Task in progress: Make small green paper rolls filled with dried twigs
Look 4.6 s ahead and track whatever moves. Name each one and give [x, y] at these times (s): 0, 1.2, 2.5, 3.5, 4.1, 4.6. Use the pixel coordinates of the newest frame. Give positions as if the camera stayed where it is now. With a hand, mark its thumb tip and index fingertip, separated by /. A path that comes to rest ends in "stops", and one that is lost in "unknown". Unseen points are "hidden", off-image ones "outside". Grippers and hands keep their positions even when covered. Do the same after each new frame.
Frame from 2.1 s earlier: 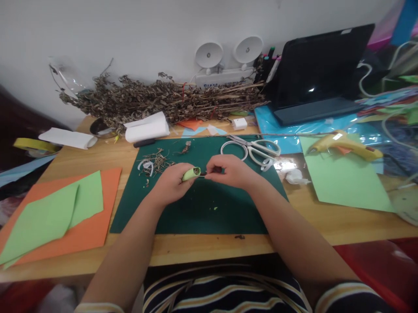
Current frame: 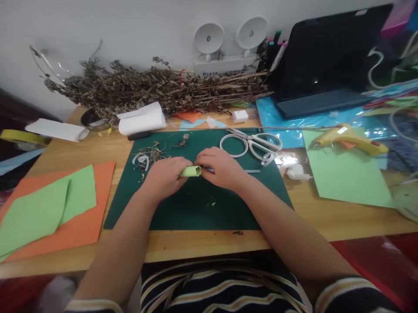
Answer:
green paper roll: [190, 172] [175, 167] [173, 167] [144, 143] [148, 145] [158, 149]
small dried leafy sprig: [184, 139] [184, 139] [184, 139] [184, 139] [184, 140] [174, 162]
left hand: [185, 172]/[189, 169] [189, 164]/[186, 168] [187, 161]/[185, 162] [150, 149]/[147, 153] [152, 146]/[148, 147] [167, 154]/[169, 143]
right hand: [198, 168]/[194, 169] [195, 166]/[195, 171] [213, 153]/[204, 150] [199, 162]/[206, 167] [190, 141]/[183, 135] [183, 160]/[182, 162]

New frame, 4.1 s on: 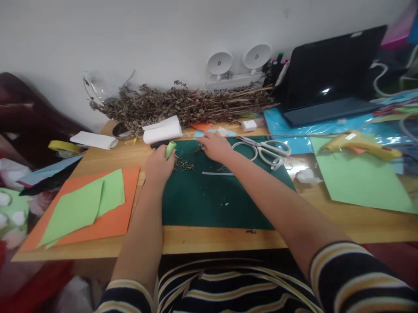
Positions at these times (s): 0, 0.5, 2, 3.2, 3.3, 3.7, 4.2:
green paper roll: [170, 150] [180, 153] [200, 172] [172, 152] [172, 152] [190, 165] [195, 166]
small dried leafy sprig: [201, 146] [195, 163] hidden hidden hidden hidden hidden
thin dried twig: hidden hidden hidden hidden hidden [216, 156] [209, 162]
left hand: [174, 151]/[170, 152] [188, 157]/[188, 148] [205, 174]/[197, 181] [177, 153]/[174, 157] [178, 153]/[175, 160] [201, 162]/[201, 161] [205, 164]/[203, 169]
right hand: [205, 148]/[199, 142] [201, 162]/[199, 165] [204, 180]/[208, 178] [221, 157]/[215, 152] [220, 158]/[217, 156] [217, 159]/[217, 158] [213, 163]/[215, 160]

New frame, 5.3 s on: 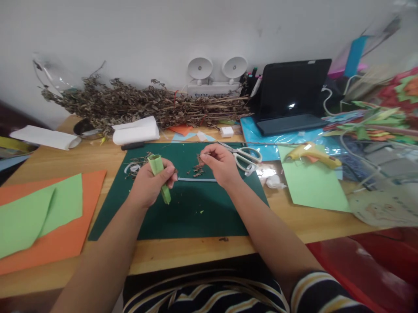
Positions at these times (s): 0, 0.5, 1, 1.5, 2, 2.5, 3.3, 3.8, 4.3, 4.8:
green paper roll: [161, 178] [171, 179] [164, 176] [171, 186] [169, 182] [176, 192] stops
thin dried twig: [199, 159] [187, 174] [179, 169] [183, 174] [184, 174] [182, 170] [188, 167] [185, 183] hidden hidden
left hand: [176, 169]/[174, 173] [186, 176]/[182, 172] [176, 170]/[174, 170] [182, 171]/[180, 175] [183, 173]/[179, 174] [183, 167]/[177, 176] [173, 159]/[181, 165] [188, 193]/[181, 199] [189, 202]/[182, 200] [185, 192]/[178, 200]
right hand: [200, 158]/[202, 157] [185, 173]/[192, 171] [182, 179]/[180, 172] [183, 175]/[186, 165] [187, 174]/[185, 175] [183, 173]/[182, 175] [190, 167]/[189, 170] [186, 184]/[188, 186] [177, 208]/[181, 201] [196, 208]/[185, 199]

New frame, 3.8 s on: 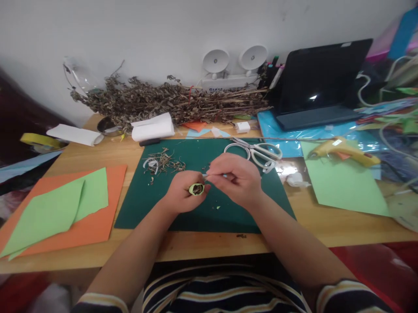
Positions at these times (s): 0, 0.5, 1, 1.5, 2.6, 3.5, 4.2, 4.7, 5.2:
green paper roll: [197, 189] [195, 190] [194, 188] [194, 190] [177, 178] [183, 157] [186, 161] [214, 183] [209, 255]
left hand: [206, 187]/[199, 194] [209, 197]/[200, 194] [203, 186]/[196, 194] [202, 191]/[196, 196] [166, 154]/[172, 160] [176, 157]/[194, 157] [185, 155]/[193, 167] [205, 182]/[200, 188] [179, 155]/[179, 158]
right hand: [206, 178]/[208, 180] [199, 201]/[201, 195] [218, 202]/[206, 193] [201, 208]/[196, 192] [186, 212]/[178, 201] [190, 200]/[186, 192] [191, 206]/[182, 189] [205, 162]/[204, 157] [191, 213]/[197, 192]

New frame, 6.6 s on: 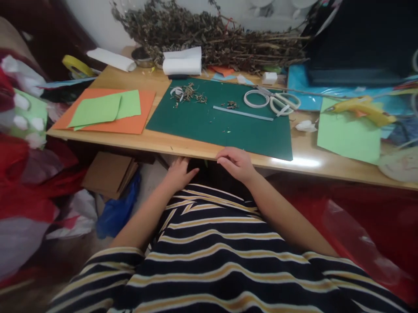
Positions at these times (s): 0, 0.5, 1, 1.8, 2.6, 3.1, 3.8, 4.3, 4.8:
green paper roll: hidden hidden hidden [208, 142] [183, 106] [173, 120] [175, 115] stops
clump of dried leaf bits: [231, 105] [231, 105] [231, 105] [231, 105] [231, 105] [224, 105] [210, 100] [207, 106] [209, 107]
left hand: [197, 170]/[193, 159] [215, 156]/[214, 150] [210, 172]/[213, 171] [174, 106]/[207, 122] [157, 84]/[160, 95] [154, 107]/[155, 114] [155, 100]/[157, 111] [159, 97]/[161, 110] [153, 101]/[160, 113]
right hand: [219, 160]/[217, 163] [226, 150]/[222, 154] [231, 150]/[226, 157] [221, 152]/[217, 147] [263, 67]/[255, 66] [226, 104]/[228, 102] [211, 98]/[211, 101] [205, 104]/[210, 107] [210, 103]/[206, 109]

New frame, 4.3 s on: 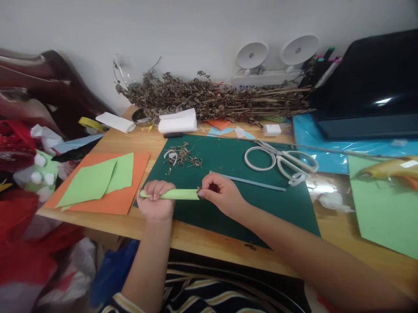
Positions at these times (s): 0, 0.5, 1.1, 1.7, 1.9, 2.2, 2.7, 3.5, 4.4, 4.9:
green paper roll: [170, 194] [170, 193] [170, 193] [170, 195] [172, 194] [172, 194] [169, 193] [170, 193] [170, 195] [195, 181]
left hand: [145, 186]/[148, 196] [138, 188]/[147, 198] [139, 189]/[145, 197] [142, 187]/[147, 197] [144, 187]/[148, 197] [144, 188]/[149, 197] [141, 189]/[145, 197] [143, 186]/[147, 196] [147, 186]/[148, 196] [165, 183]/[179, 180]
right hand: [197, 192]/[205, 193] [205, 186]/[201, 192] [204, 195]/[200, 192] [203, 193]/[200, 195] [202, 192]/[201, 194] [202, 190]/[202, 194] [205, 195]/[197, 194] [206, 193]/[199, 195] [203, 205]/[198, 199] [221, 189]/[225, 179]

